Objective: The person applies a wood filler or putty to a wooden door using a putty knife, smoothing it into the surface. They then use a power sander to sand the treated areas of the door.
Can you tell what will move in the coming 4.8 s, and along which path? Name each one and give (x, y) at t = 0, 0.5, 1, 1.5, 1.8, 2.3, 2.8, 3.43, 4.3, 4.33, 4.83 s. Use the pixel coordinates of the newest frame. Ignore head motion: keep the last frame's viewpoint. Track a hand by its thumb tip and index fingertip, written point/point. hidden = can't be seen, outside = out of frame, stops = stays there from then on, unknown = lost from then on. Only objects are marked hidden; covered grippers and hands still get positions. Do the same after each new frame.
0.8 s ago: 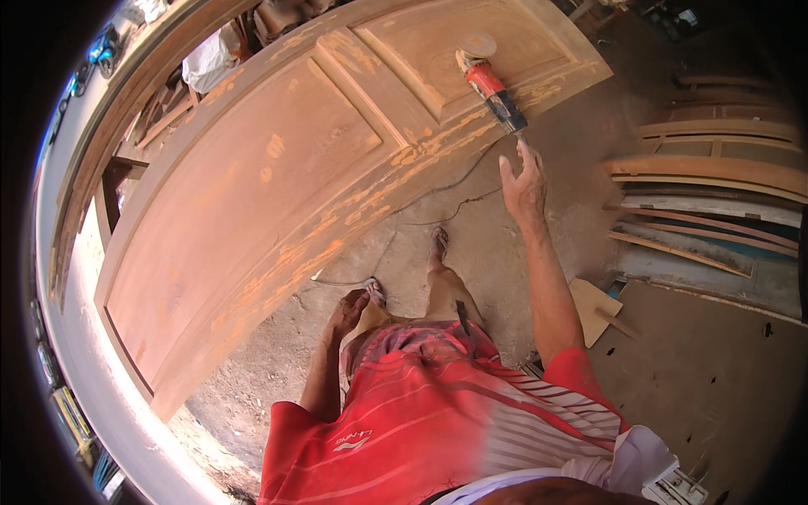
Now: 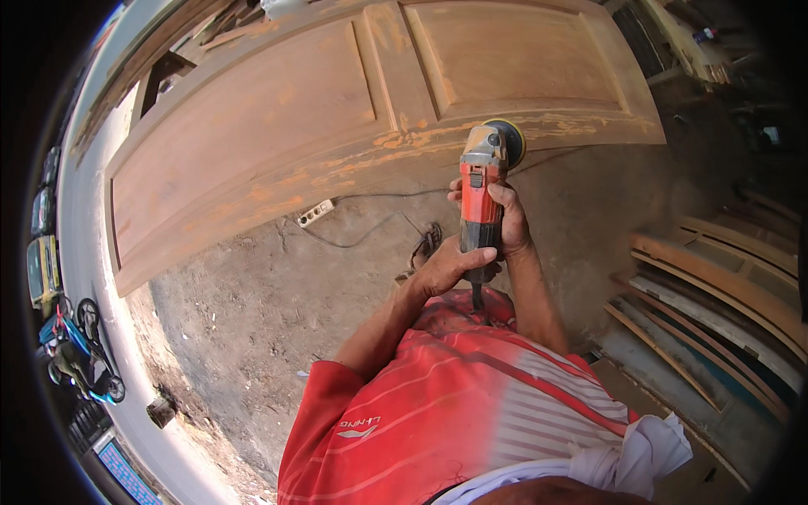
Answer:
red and black power sander with yellow disc: (481, 199) (498, 256) (565, 236) (550, 199) (520, 192) (506, 196) (469, 193) (443, 161) (466, 174) (460, 175) (604, 151)
left hand: (489, 253)/(488, 246) (515, 313)/(510, 295) (575, 291)/(558, 269) (572, 237)/(557, 227) (545, 217)/(534, 213) (529, 258)/(517, 239) (474, 197)/(466, 192) (450, 146)/(454, 144) (472, 165)/(468, 161) (469, 166)/(465, 161) (615, 140)/(611, 144)
right hand: (500, 182)/(469, 171) (514, 245)/(493, 237) (592, 223)/(564, 218) (552, 185)/(544, 187) (528, 167)/(515, 174) (523, 172)/(493, 183) (451, 183)/(456, 184) (423, 144)/(432, 149) (453, 161)/(464, 158) (448, 164)/(462, 157) (602, 130)/(599, 143)

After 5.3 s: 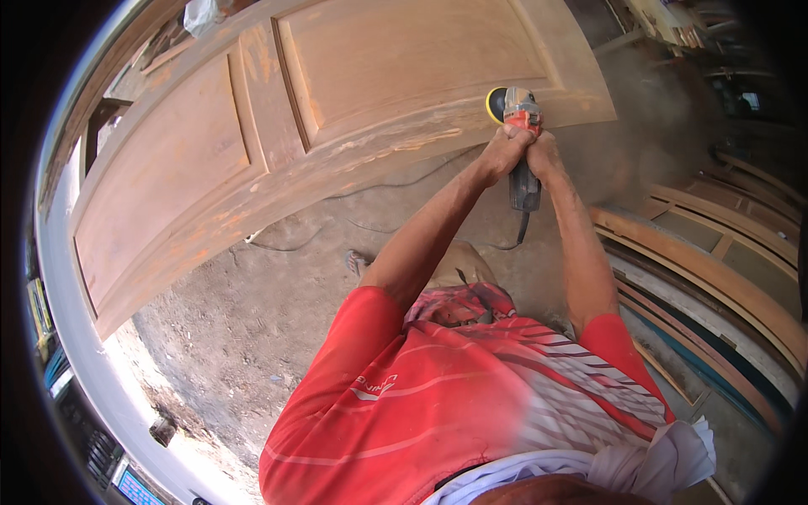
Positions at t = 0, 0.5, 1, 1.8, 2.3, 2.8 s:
red and black power sander with yellow disc: (521, 143) (380, 191) (464, 177) (426, 196) (395, 168) (370, 186)
left hand: (527, 135)/(530, 136) (373, 182)/(384, 183) (463, 167)/(465, 167) (323, 229)/(336, 220) (227, 226)/(242, 218) (224, 228)/(242, 218)
right hand: (503, 125)/(507, 136) (357, 188)/(376, 168) (448, 168)/(456, 169) (399, 183)/(420, 171) (371, 155)/(389, 152) (350, 175)/(372, 164)

